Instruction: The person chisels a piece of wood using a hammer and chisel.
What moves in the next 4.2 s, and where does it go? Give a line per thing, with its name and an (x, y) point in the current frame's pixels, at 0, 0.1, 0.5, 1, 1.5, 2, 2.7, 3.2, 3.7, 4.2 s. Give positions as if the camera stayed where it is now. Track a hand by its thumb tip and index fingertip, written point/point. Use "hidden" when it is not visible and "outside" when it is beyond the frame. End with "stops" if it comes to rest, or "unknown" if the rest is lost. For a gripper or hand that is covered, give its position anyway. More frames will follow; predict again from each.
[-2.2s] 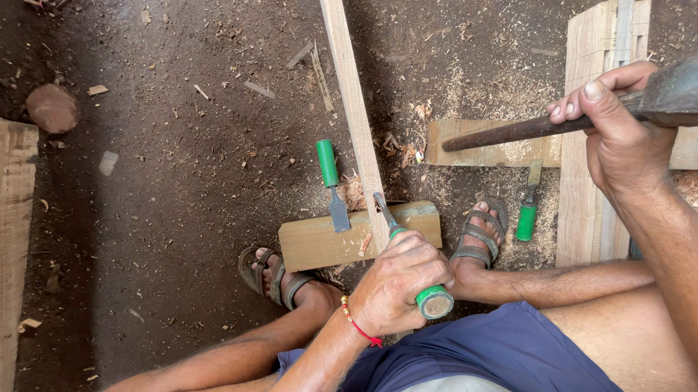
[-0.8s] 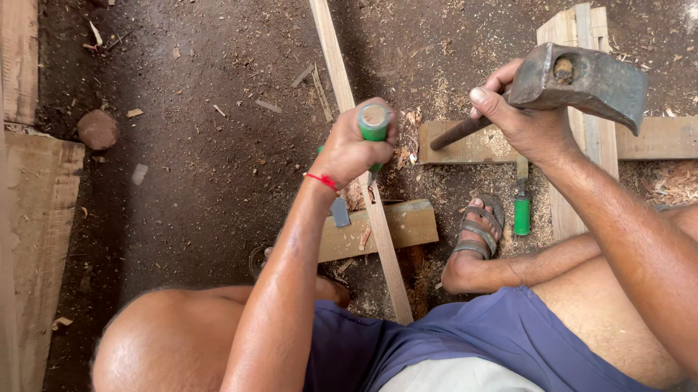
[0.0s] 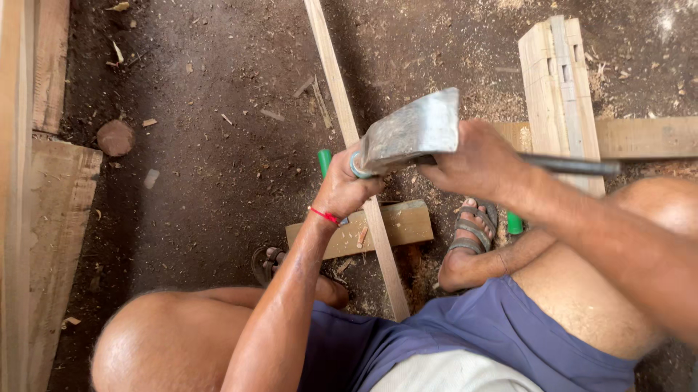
adze-style hammer with dark wooden handle: (420, 147) (432, 132) (422, 159) (425, 192) (546, 112) (540, 111) (534, 118) (514, 124) (424, 160) (427, 170)
narrow chisel with green handle: (361, 167) (363, 165) (369, 181) (363, 184) (353, 143) (355, 143) (349, 146) (368, 141) (361, 167) (368, 186)
left hand: (379, 188)/(387, 159) (380, 190)/(389, 163) (384, 192)/(390, 178) (388, 196)/(387, 172) (370, 150)/(367, 132) (371, 154)/(368, 135) (366, 152)/(361, 133) (382, 153)/(382, 134) (394, 185)/(400, 154) (386, 197)/(394, 165)
right hand: (420, 157)/(421, 150) (417, 157)/(417, 145) (420, 161)/(413, 157) (418, 186)/(421, 174) (481, 118)/(500, 115) (476, 118)/(496, 113) (467, 129)/(487, 123) (446, 134)/(461, 131) (419, 174)/(413, 154) (413, 183)/(411, 164)

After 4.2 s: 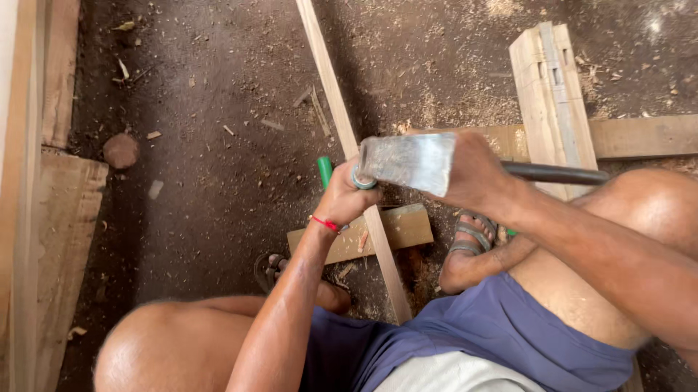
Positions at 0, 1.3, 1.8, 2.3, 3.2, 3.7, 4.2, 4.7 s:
adze-style hammer with dark wooden handle: (420, 163) (519, 92) (508, 97) (505, 99) (490, 120) (465, 177) (517, 158) (503, 139)
narrow chisel with green handle: (362, 180) (383, 197) (381, 192) (381, 194) (381, 188) (381, 194) (376, 187) (379, 187)
left hand: (380, 190)/(388, 158) (408, 222)/(403, 206) (405, 218)/(402, 199) (405, 221)/(401, 202) (407, 215)/(401, 195) (413, 215)/(402, 200) (404, 209)/(394, 196) (406, 210)/(397, 193)
right hand: (406, 176)/(404, 157) (468, 102)/(486, 101) (467, 107)/(488, 105) (463, 110)/(484, 107) (442, 131)/(456, 119) (435, 187)/(439, 164) (459, 233)/(465, 227) (451, 204)/(445, 188)

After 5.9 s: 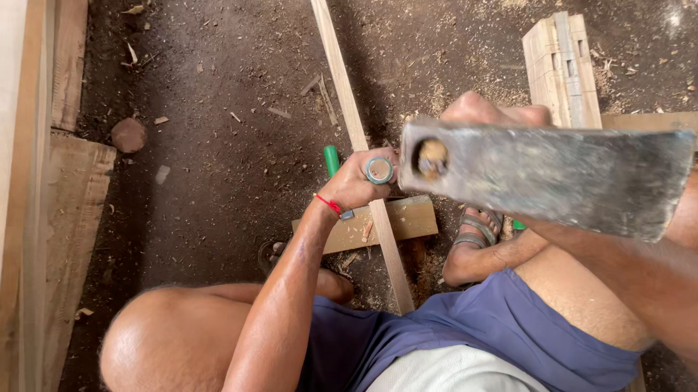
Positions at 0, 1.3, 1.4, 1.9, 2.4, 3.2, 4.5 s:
adze-style hammer with dark wooden handle: (523, 174) (569, 75) (570, 70) (542, 62) (517, 138) (555, 97) (479, 150)
narrow chisel with green handle: (377, 172) (349, 129) (343, 134) (349, 156) (311, 127) (343, 155) (380, 169)
left hand: (389, 191)/(397, 173) (368, 112)/(361, 116) (374, 134)/(359, 121) (361, 172)/(356, 153) (330, 140)/(310, 120) (359, 168)/(352, 151) (389, 189)/(394, 170)
right hand: (439, 156)/(437, 143) (489, 112)/(510, 114) (492, 109)/(513, 109) (478, 106)/(494, 102) (538, 111)/(563, 110) (502, 117)/(530, 113) (422, 164)/(419, 147)

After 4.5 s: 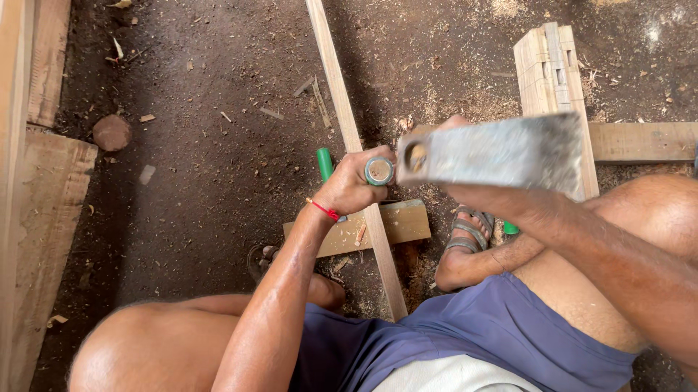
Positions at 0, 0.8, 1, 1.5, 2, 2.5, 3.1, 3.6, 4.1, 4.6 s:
adze-style hammer with dark wooden handle: (480, 155) (450, 189) (450, 180) (462, 197) (408, 176) (516, 97) (504, 83) (491, 90) (471, 103) (351, 154)
narrow chisel with green handle: (377, 172) (369, 181) (364, 175) (375, 184) (361, 179) (336, 134) (326, 175) (325, 178) (332, 182) (347, 185)
left hand: (386, 192)/(392, 174) (397, 196)/(391, 178) (397, 192)/(392, 172) (400, 203)/(400, 180) (393, 188)/(390, 172) (360, 144)/(346, 127) (334, 190)/(319, 169) (331, 195)/(317, 174) (341, 198)/(327, 178) (361, 190)/(352, 157)
right hand: (421, 167)/(419, 150) (412, 182)/(424, 170) (404, 188)/(406, 173) (415, 200)/(431, 178) (403, 177)/(414, 170) (451, 140)/(461, 118) (450, 129)/(466, 139) (441, 138)/(459, 150) (418, 157)/(425, 129) (372, 159)/(365, 139)

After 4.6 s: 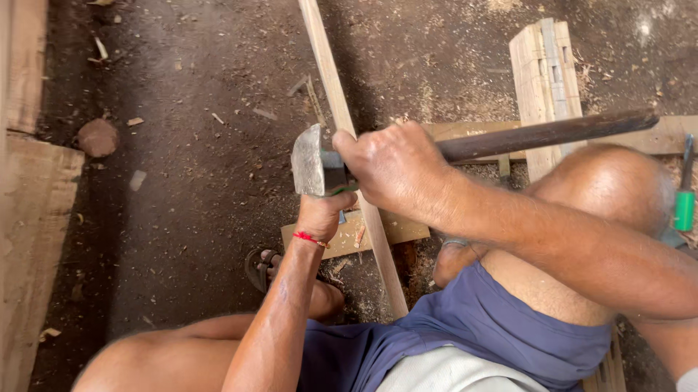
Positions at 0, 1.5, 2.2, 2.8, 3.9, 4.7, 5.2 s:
adze-style hammer with dark wooden handle: (344, 161) (411, 185) (575, 110) (609, 97) (622, 94) (528, 99) (461, 140)
narrow chisel with green handle: (340, 189) hidden (345, 174) (395, 146) (424, 153) (425, 147) (386, 159)
left hand: (354, 195)/(345, 162) (375, 185)/(371, 173) (378, 175)/(363, 173) (403, 162)/(424, 132) (431, 168)/(447, 138) (430, 163)/(454, 115) (397, 178)/(425, 129)
right hand: (365, 166)/(357, 146) (383, 181)/(390, 175) (476, 138)/(510, 103) (530, 108)/(557, 114) (553, 101)/(582, 106) (482, 127)/(496, 123) (446, 155)/(450, 144)

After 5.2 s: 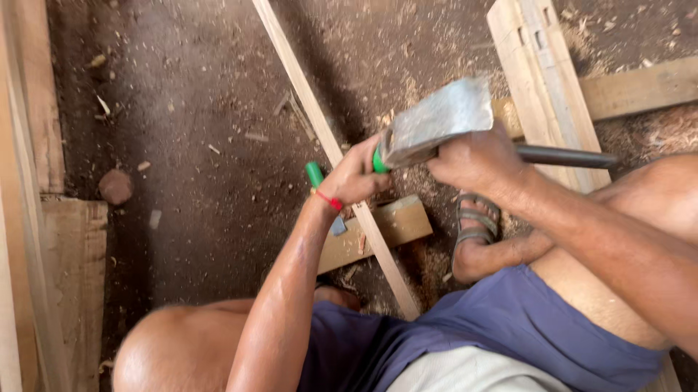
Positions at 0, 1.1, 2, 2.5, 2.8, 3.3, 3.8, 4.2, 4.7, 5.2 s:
adze-style hammer with dark wooden handle: (442, 131) (399, 171) (486, 119) (532, 109) (566, 106) (566, 95) (560, 87) (551, 76) (549, 77) (549, 65)
narrow chisel with green handle: (380, 161) hidden (337, 166) (365, 169) (380, 172) stops
wide chisel with green handle: (325, 198) (325, 198) (325, 198) (325, 198) (325, 198) (334, 195) (334, 190) (316, 125) (320, 167) (349, 185)
left hand: (388, 181)/(406, 126) (382, 201)/(378, 171) (359, 157)/(347, 159) (363, 135)/(340, 122) (351, 146)/(336, 133) (335, 192)/(333, 190) (339, 196)/(332, 183) (324, 145)/(306, 117) (359, 169)/(338, 130) (377, 198)/(381, 171)
right hand: (430, 148)/(432, 136) (378, 176)/(377, 167) (416, 127)/(435, 122) (465, 106)/(478, 109) (501, 97)/(513, 104) (505, 87)/(519, 93) (501, 87)/(514, 91) (492, 81)/(503, 83) (480, 87)/(494, 89) (479, 81)/(493, 79)

